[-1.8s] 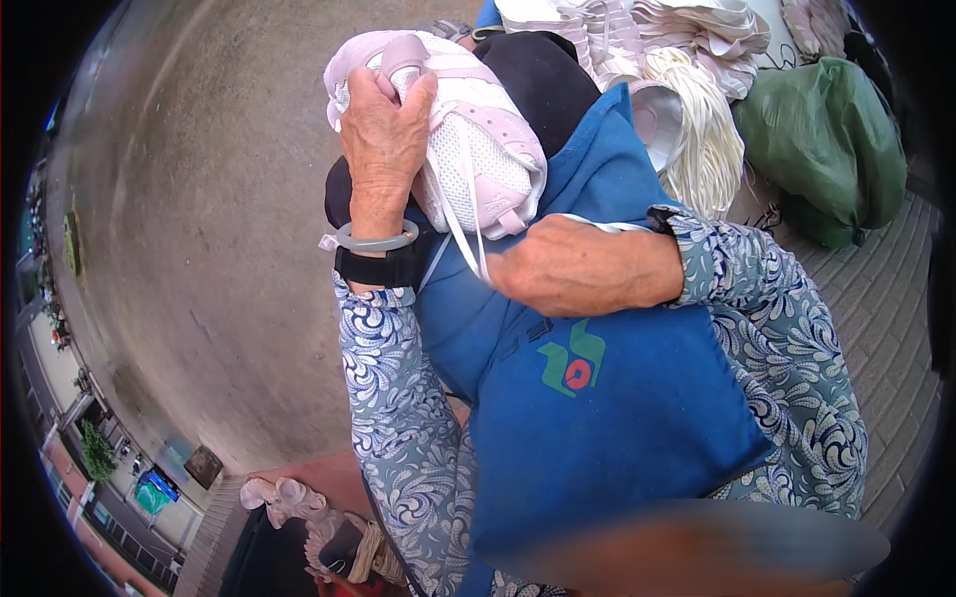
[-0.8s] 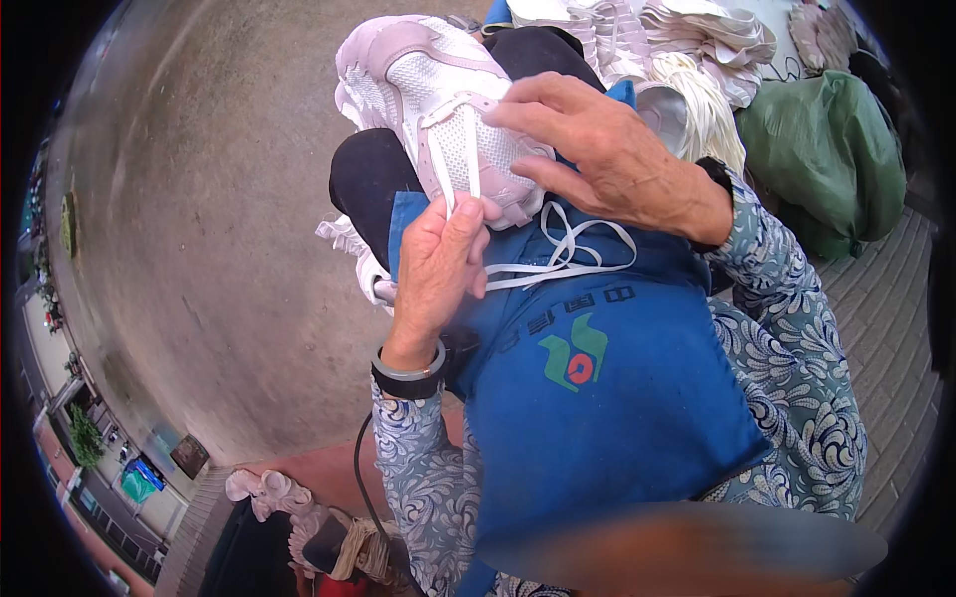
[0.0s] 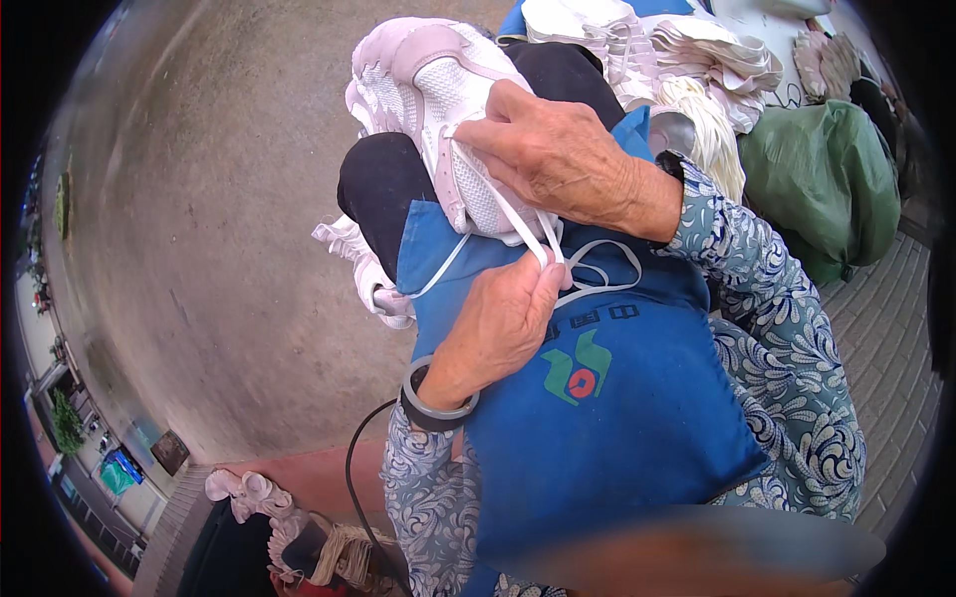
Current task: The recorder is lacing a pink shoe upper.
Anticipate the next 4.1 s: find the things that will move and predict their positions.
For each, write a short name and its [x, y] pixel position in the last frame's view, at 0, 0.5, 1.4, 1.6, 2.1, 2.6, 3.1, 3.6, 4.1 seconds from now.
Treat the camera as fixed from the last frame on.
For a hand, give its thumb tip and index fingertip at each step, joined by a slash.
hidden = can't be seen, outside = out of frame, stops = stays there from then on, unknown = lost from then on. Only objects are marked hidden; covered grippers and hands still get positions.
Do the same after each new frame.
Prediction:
pink and white shoe upper: [448, 119] [460, 123] [461, 127] [461, 127] [465, 124] [463, 128] [471, 125] [481, 123] [480, 124]
white shoelace: [545, 257] [546, 264] [526, 260] [527, 260] [526, 254] [528, 247] [537, 240] stops
left hand: [562, 267]/[563, 279] [565, 296]/[552, 295] [449, 129]/[428, 161] [450, 129]/[429, 161] [465, 151]/[450, 144] [461, 164]/[467, 138] [475, 151]/[473, 127] [467, 127]/[459, 117] [468, 120]/[457, 112]
right hand: [492, 155]/[470, 136] [492, 107]/[504, 96] [496, 107]/[513, 106] [498, 121]/[518, 102] [504, 118]/[507, 100] [529, 156]/[507, 135] [519, 128]/[503, 108] [508, 108]/[507, 91] [507, 121]/[507, 101]

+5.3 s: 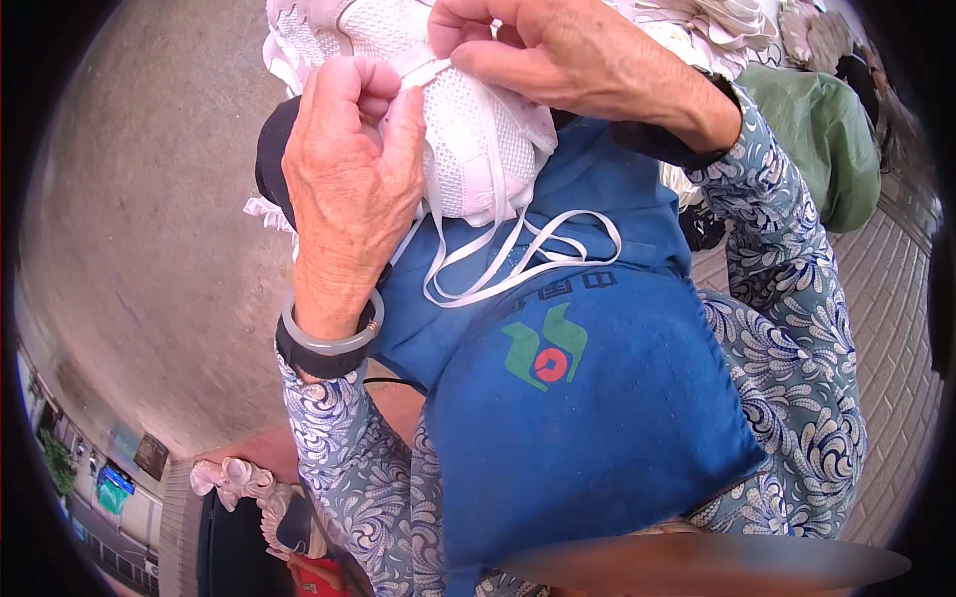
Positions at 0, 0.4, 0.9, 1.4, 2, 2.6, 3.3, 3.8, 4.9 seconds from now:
pink and white shoe upper: [421, 75] [419, 79] [416, 82] [416, 84] [415, 75] [408, 89] [395, 110] [394, 105] [403, 78]
white shoelace: [497, 231] [500, 228] [497, 230] [500, 229] [495, 221] [481, 237] [493, 278] [455, 256] [454, 231]
left hand: [418, 93]/[393, 88] [417, 117]/[387, 96] [410, 113]/[408, 87] [414, 109]/[407, 84] [413, 103]/[405, 74] unknown
right hand: [485, 64]/[472, 54] [475, 71]/[494, 58] [478, 72]/[471, 49] [472, 69]/[481, 57] [473, 59]/[469, 28] [468, 85]/[467, 64] [475, 122]/[467, 104] [508, 154]/[471, 106] [484, 246]/[512, 202]

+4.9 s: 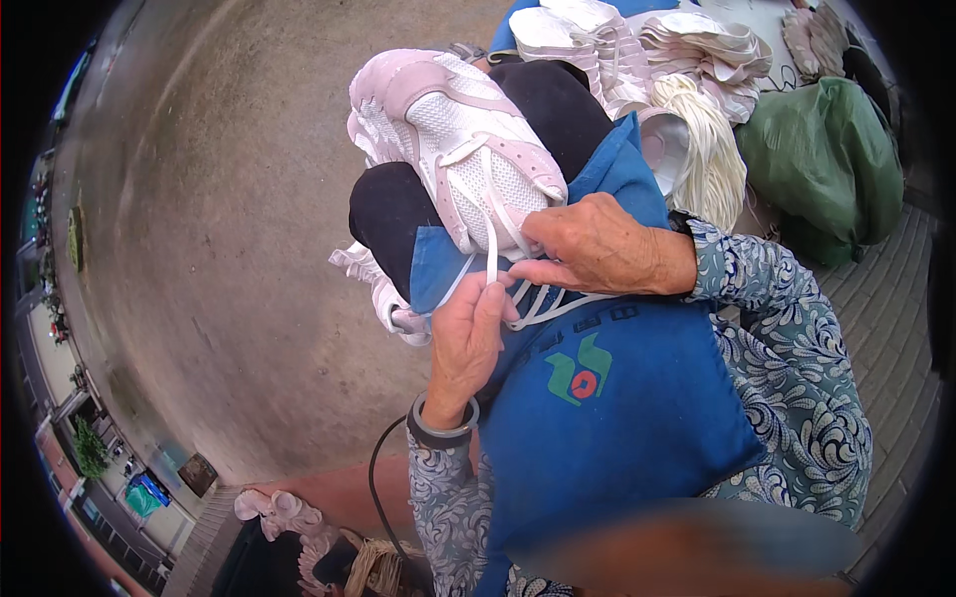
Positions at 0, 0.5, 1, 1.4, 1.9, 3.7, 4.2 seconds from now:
white shoelace: [505, 261] [515, 253] [523, 236] [538, 195] [513, 168] [481, 150] [499, 145]
left hand: [496, 283]/[511, 282] [545, 291]/[540, 284] [532, 241]/[520, 253] [528, 235]/[505, 258] [470, 248]/[471, 254] [394, 278]/[380, 271] [441, 230]/[447, 232]
right hand: [528, 271]/[548, 238] [520, 270]/[545, 252] [538, 253]/[542, 257] [575, 197]/[580, 187] [603, 164]/[605, 157] [607, 209]/[598, 201] [602, 205]/[601, 198]

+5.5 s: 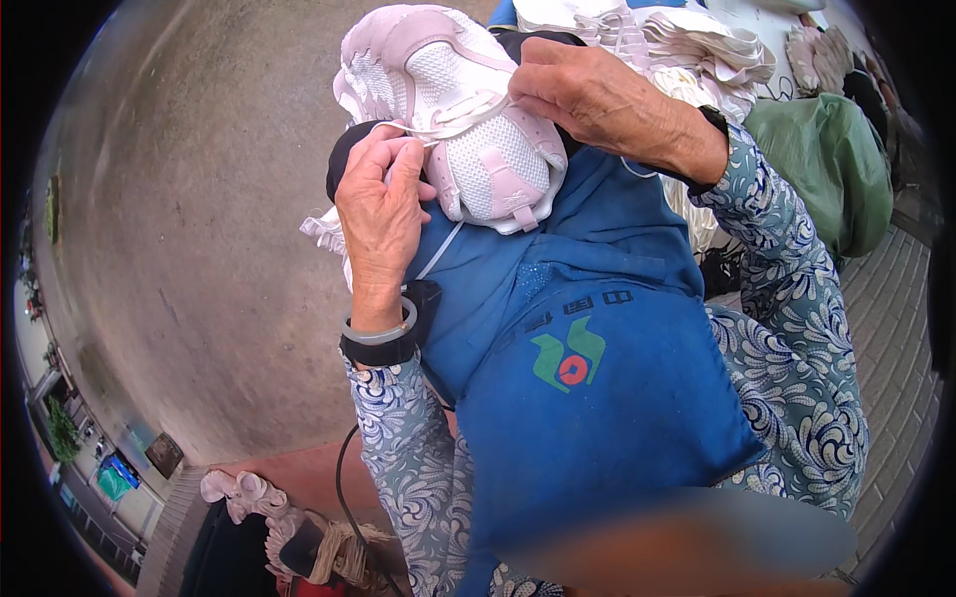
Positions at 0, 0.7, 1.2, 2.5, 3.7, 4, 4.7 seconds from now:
white shoelace: [466, 122] [462, 118] [458, 107] [457, 102] [526, 245] [596, 221] [513, 208]
left hand: [418, 137]/[425, 142] [456, 170]/[417, 134] [442, 148]/[421, 117] [464, 140]/[435, 106] [495, 120]/[552, 151] [652, 274]/[650, 267] [471, 152]/[513, 162]
right hand: [523, 104]/[524, 90] [521, 138]/[527, 94] [531, 111]/[521, 86] [482, 139]/[473, 122] [626, 441]/[611, 426] [598, 131]/[582, 180] [532, 289]/[525, 290]

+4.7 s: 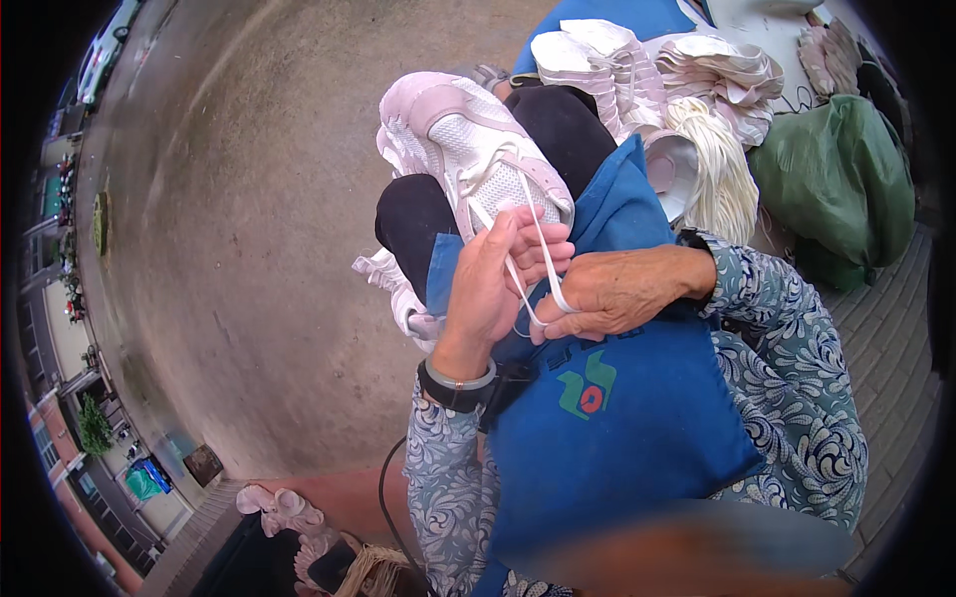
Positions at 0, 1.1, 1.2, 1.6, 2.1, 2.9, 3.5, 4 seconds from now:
white shoelace: [541, 261] [550, 290] [545, 294] [527, 310] [527, 252] [522, 241] [529, 253] [518, 264]
left hand: [502, 211]/[541, 217] [458, 205]/[465, 221] [462, 222]/[470, 241] [502, 217]/[530, 222] [533, 247]/[537, 248] [507, 235]/[496, 178] [528, 270]/[529, 255] [514, 289]/[517, 303]
right hand: [556, 334]/[553, 334] [582, 353]/[572, 348] [564, 353]/[559, 339] [580, 364]/[581, 342] [530, 171]/[533, 163] [547, 173]/[540, 160] [533, 203]/[506, 182] [550, 199]/[510, 169]

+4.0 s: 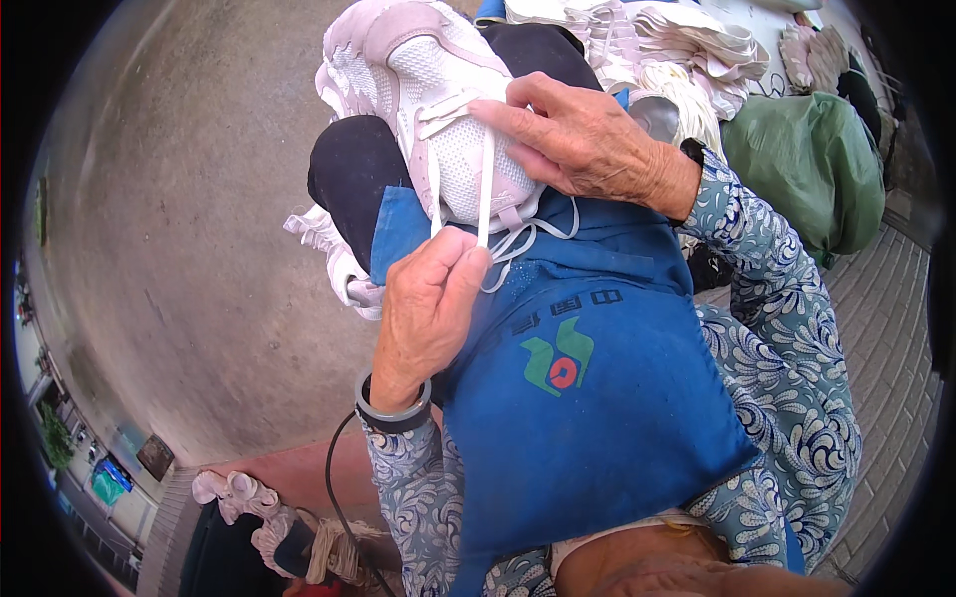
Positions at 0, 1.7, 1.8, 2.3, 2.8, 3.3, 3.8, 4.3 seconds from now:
white shoelace: [484, 216] [519, 195] [517, 179] [490, 120] [459, 135] [460, 141] [474, 129] [485, 120]
left hand: [481, 246]/[481, 262] [429, 198]/[449, 218] [425, 204]/[445, 225] [225, 318]/[226, 305] [206, 322]/[212, 299] [200, 446]/[199, 436] [417, 180]/[391, 179] [389, 193]/[382, 189]
right hand: [522, 145]/[481, 106] [567, 194]/[563, 200] [580, 169]/[578, 182] [674, 77]/[638, 74] [514, 123]/[509, 100] [566, 116]/[544, 99] [586, 116]/[572, 100] [596, 53]/[597, 35]

